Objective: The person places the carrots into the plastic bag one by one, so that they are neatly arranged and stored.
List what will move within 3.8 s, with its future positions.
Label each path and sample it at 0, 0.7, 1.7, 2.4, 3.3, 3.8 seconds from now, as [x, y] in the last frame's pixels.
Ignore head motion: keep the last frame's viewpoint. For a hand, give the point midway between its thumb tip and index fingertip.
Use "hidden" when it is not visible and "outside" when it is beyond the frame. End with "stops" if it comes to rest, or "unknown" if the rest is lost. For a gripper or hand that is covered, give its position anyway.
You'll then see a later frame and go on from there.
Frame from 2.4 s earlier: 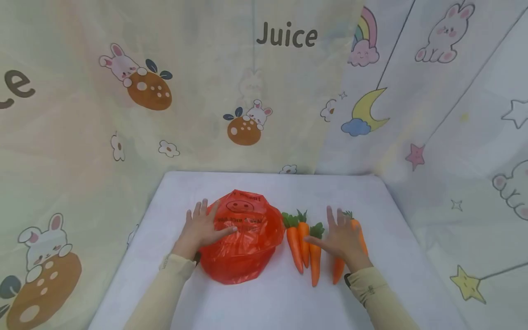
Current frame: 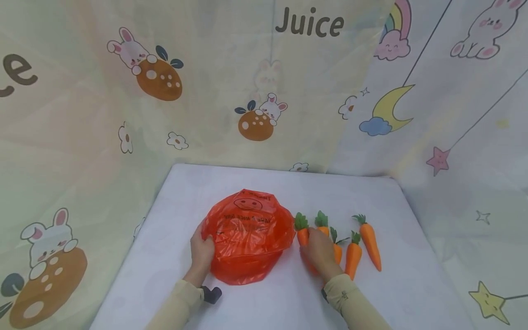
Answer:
orange toy carrot: [304, 244] [303, 241] [247, 220] [237, 232] [227, 229] [229, 230]
right hand: [306, 242] [303, 230] [252, 209] [242, 224] [236, 227] [242, 225]

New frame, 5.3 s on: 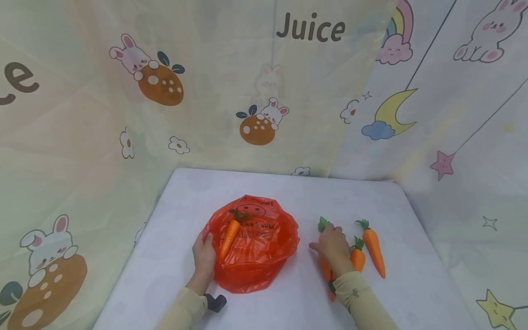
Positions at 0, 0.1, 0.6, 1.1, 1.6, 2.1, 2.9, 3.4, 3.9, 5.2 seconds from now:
orange toy carrot: [325, 260] [325, 260] [326, 253] [323, 254] [316, 255] [307, 249] [268, 237] [255, 225] [251, 237] [242, 239]
right hand: [323, 241] [323, 243] [328, 247] [326, 251] [317, 246] [306, 236] [265, 224] [254, 212] [253, 226] [248, 230]

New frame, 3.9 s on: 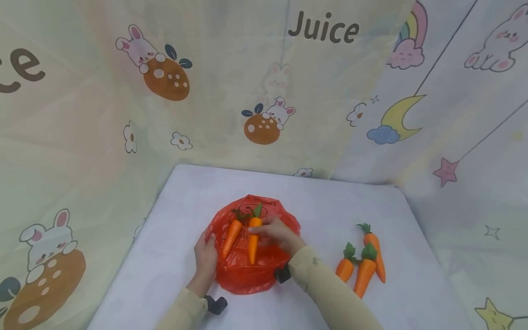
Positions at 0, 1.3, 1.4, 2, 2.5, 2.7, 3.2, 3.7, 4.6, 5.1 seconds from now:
orange toy carrot: [254, 237] [244, 240] stops
orange toy carrot: [344, 270] [344, 270] [344, 270] [344, 270] [344, 270] [344, 270] [344, 270] [348, 280] [336, 281] [327, 274]
right hand: [256, 226] [250, 230] [249, 230] [258, 226] [314, 215] [334, 220] [348, 257] [347, 272] [333, 269] [321, 258]

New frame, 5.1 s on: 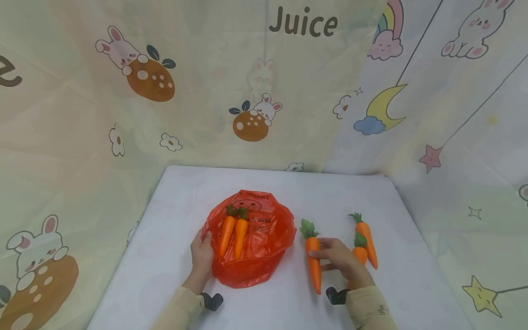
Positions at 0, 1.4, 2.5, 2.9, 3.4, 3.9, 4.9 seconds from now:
orange toy carrot: [314, 261] [261, 230] [254, 235] stops
right hand: [314, 249] [263, 217] [258, 226] [257, 230] [256, 230] [269, 223] [353, 243]

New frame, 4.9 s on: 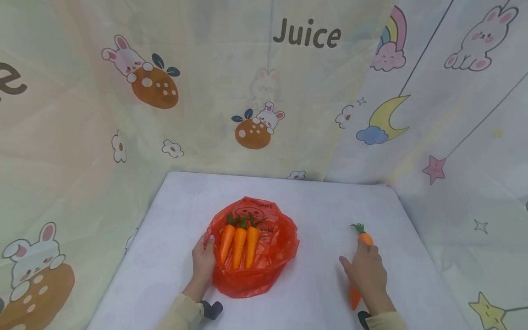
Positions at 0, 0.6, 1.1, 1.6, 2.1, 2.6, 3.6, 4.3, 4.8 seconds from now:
orange toy carrot: [356, 289] [358, 281] [357, 281] [351, 284] [325, 279] [304, 264] [270, 229] [266, 243] [264, 243]
right hand: [356, 254] [366, 269] [365, 275] [353, 276] [325, 267] [300, 248] [271, 217] [268, 233] [269, 234]

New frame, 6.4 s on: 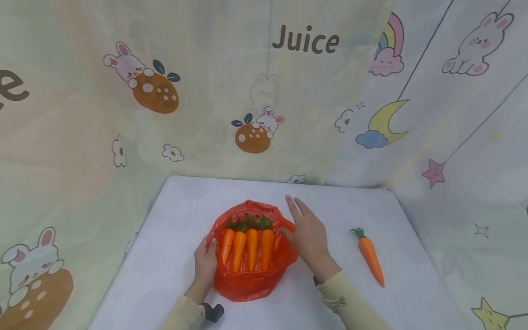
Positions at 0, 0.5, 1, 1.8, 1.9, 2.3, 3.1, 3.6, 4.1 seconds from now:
orange toy carrot: [370, 258] [370, 258] [370, 258] [372, 259] [372, 259] [364, 262] [331, 256] [297, 248] [271, 229]
right hand: [286, 214] [339, 216] [366, 231] [370, 249] [371, 250] [367, 256] [333, 246] [299, 235] [276, 218]

